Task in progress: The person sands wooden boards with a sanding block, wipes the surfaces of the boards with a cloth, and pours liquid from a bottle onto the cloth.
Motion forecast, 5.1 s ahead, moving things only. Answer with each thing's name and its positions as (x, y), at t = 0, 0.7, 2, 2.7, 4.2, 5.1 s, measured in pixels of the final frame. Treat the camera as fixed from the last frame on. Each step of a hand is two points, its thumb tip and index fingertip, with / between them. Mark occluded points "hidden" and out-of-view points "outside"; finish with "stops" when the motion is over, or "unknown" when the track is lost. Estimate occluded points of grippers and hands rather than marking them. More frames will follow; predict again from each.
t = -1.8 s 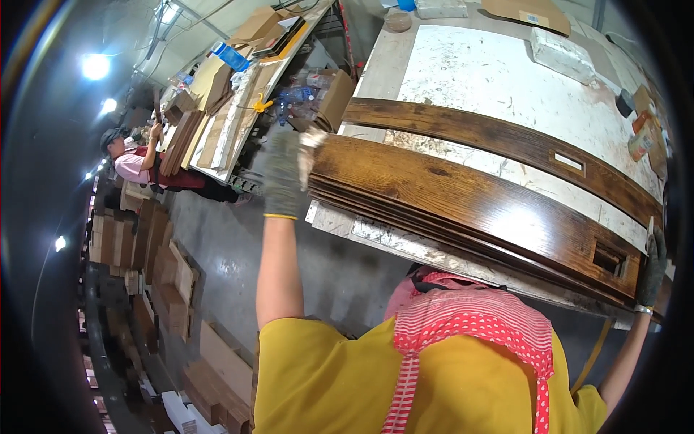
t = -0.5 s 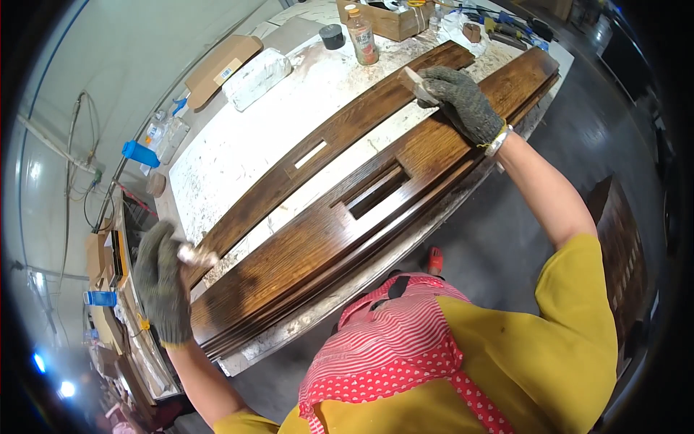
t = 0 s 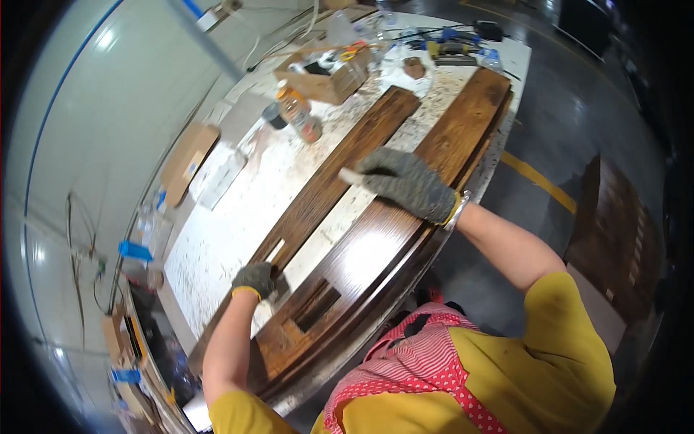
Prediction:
small pale sanding block: (351, 176) (363, 154) (368, 147) (403, 125) (399, 127) (450, 101)
small stained wiping cloth: (278, 286) hidden (189, 354) (280, 278) (240, 345) (303, 354)
long brown slotted wooden board: (276, 250) (273, 208) (304, 304) (304, 304) hidden hidden
long brown slotted wooden board: hidden (279, 244) (279, 244) (276, 239) (301, 308) (331, 289)
left hand: (280, 279)/(273, 275) (233, 257)/(232, 257) (157, 332)/(149, 319) (285, 263)/(279, 258) (293, 324)/(284, 317) (316, 337)/(279, 276)
right hand: (364, 185)/(362, 172) (371, 166)/(370, 153) (383, 154)/(380, 150) (415, 125)/(407, 119) (412, 134)/(402, 121) (472, 112)/(460, 95)

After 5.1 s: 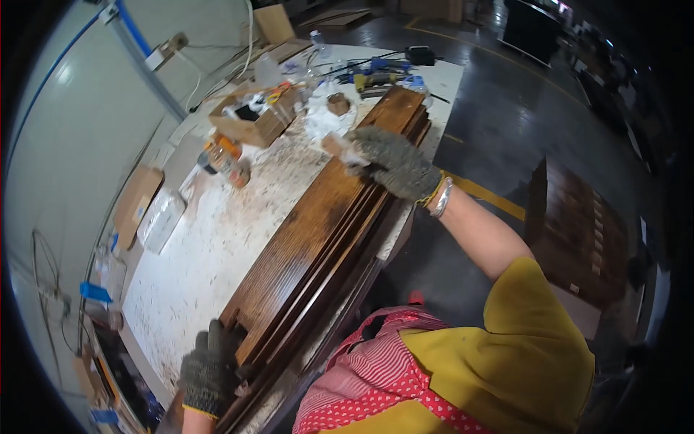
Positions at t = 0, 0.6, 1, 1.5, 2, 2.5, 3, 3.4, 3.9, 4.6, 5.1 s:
small pale sanding block: (343, 150) (424, 79) (393, 91) (421, 86) (438, 105) (430, 98) (387, 107) (364, 109) (344, 107) stops
small stained wiping cloth: (241, 387) (296, 243) (327, 189) (320, 192) (316, 213) (297, 135) (310, 131) (318, 129) (326, 127) (330, 132) (335, 137)
long brown slotted wooden board: (234, 334) (223, 352) stops
left hand: (250, 372)/(212, 320) (279, 238)/(248, 215) (344, 184)/(327, 179) (336, 184)/(321, 179) (295, 193)/(286, 171) (296, 111)/(294, 108) (321, 123)/(314, 116) (325, 117)/(322, 120) (322, 110)/(325, 115) (324, 115)/(331, 117) (327, 117)/(331, 119)
right hand: (365, 157)/(355, 140) (431, 78)/(419, 75) (402, 93)/(389, 84) (431, 92)/(422, 85) (446, 108)/(433, 102) (437, 98)/(429, 95) (393, 102)/(388, 107) (371, 106)/(368, 111) (350, 102)/(343, 104) (348, 108)/(339, 104) (349, 108)/(343, 109)

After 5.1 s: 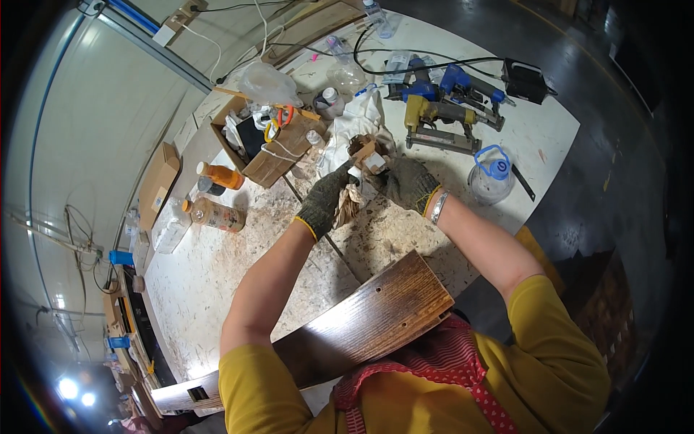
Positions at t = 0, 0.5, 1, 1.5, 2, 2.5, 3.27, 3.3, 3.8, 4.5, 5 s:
small pale sanding block: (371, 158) (378, 139) (377, 145) (489, 205) (478, 282) (471, 280) (333, 373) (335, 376) (460, 295) (281, 402) (245, 405)
small stained wiping cloth: (348, 203) (353, 184) (329, 193) (300, 205) (210, 364) (218, 369) (221, 368) (221, 368) (224, 373) (221, 374) (180, 370)
left hand: (345, 170)/(353, 169) (355, 162)/(346, 168) (352, 164)/(346, 169) (306, 177)/(298, 170) (197, 349)/(197, 342) (203, 354)/(201, 352) (204, 353)/(201, 349) (204, 353)/(202, 349) (209, 360)/(207, 355) (202, 361)/(198, 356) (164, 363)/(162, 358)
right hand: (382, 158)/(374, 156) (385, 144)/(384, 137) (391, 150)/(381, 139) (502, 215)/(495, 195) (480, 305)/(494, 278) (474, 298)/(479, 271) (359, 375)/(360, 367) (356, 379)/(356, 373) (458, 308)/(474, 290) (302, 405)/(283, 404) (262, 411)/(250, 406)

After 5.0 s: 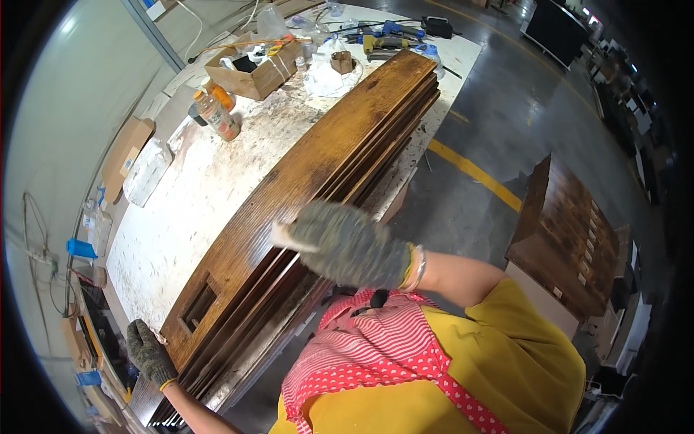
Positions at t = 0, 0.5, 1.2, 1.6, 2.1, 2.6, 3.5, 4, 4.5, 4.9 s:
small pale sanding block: (288, 238) (261, 266) (274, 247) (222, 326) (218, 310) (298, 246) (175, 387) (167, 402) (161, 401) (154, 415)
small stained wiping cloth: (159, 337) (158, 338) (145, 361) (148, 368) (145, 358) (150, 360) (138, 405) (149, 418) (152, 423) (148, 424)
left hand: (138, 325)/(134, 324) (143, 332)/(134, 322) (130, 352)/(123, 344) (132, 362)/(128, 357) (130, 358)/(127, 352) (133, 357)/(130, 349) (123, 400)/(117, 392) (139, 409)/(135, 402) (139, 413)/(135, 404) (140, 416)/(134, 405)
right hand: (314, 242)/(300, 222) (286, 272)/(275, 250) (278, 270)/(278, 249) (242, 330)/(224, 318) (240, 332)/(231, 299) (298, 265)/(300, 232) (193, 393)/(175, 381) (185, 409)/(166, 396) (178, 407)/(162, 397) (168, 422)/(155, 415)

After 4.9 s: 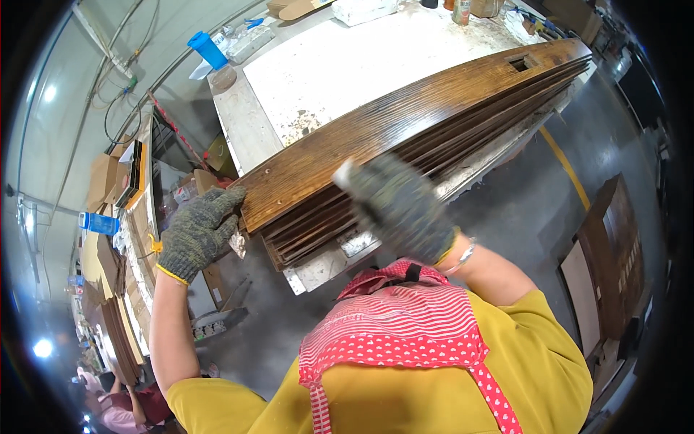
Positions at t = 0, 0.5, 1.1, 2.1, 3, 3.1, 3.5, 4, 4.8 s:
small pale sanding block: (345, 176) (256, 227) (239, 216) (242, 176) (309, 136) (366, 104) (368, 102) (436, 61) (472, 57)
small stained wiping cloth: (237, 242) (240, 242) hidden hidden hidden hidden (309, 253) (415, 159) (436, 141)
left hand: (232, 220)/(238, 192) (238, 221)/(243, 192) (336, 254)/(325, 219) (328, 237)/(318, 214) (314, 240)/(307, 220) (313, 240)/(307, 219) (300, 238)/(295, 224) (412, 139)/(401, 127) (439, 114)/(431, 103)
right hand: (364, 200)/(356, 171) (279, 246)/(260, 225) (262, 195)/(237, 201) (249, 170)/(249, 160) (315, 137)/(326, 130) (368, 108)/(372, 101) (375, 100)/(385, 97) (448, 58)/(436, 55) (486, 55)/(478, 51)

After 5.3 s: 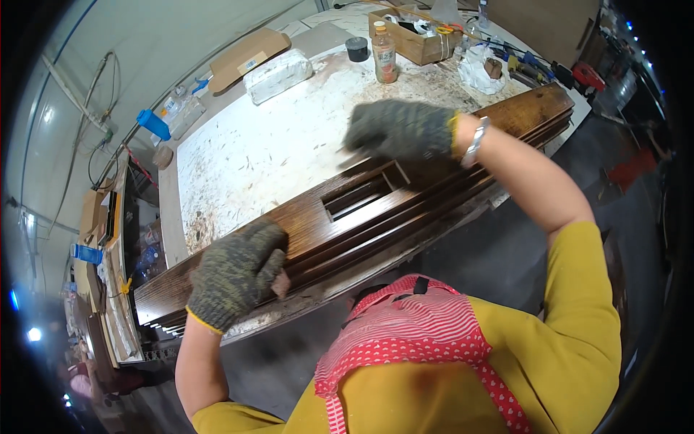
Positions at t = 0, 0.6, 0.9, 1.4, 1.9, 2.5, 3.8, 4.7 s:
small pale sanding block: (352, 159) (384, 145) (474, 107) (419, 115) (343, 171) (437, 127) (523, 94) (542, 79)
small stained wiping cloth: (280, 283) (290, 276) (287, 276) (313, 269) (318, 268) (314, 268) (417, 205) (412, 209)
left hand: (275, 253)/(272, 239) (296, 239)/(295, 229) (279, 244)/(277, 232) (304, 231)/(286, 225) (303, 234)/(288, 226) (293, 239)/(280, 229) (411, 161)/(399, 174) (407, 167)/(394, 174)
right hand: (368, 155)/(359, 150) (413, 143)/(405, 137) (486, 109)/(476, 101) (440, 113)/(416, 96) (356, 159)/(340, 155) (454, 119)/(441, 113) (533, 92)/(524, 88) (551, 83)/(544, 78)

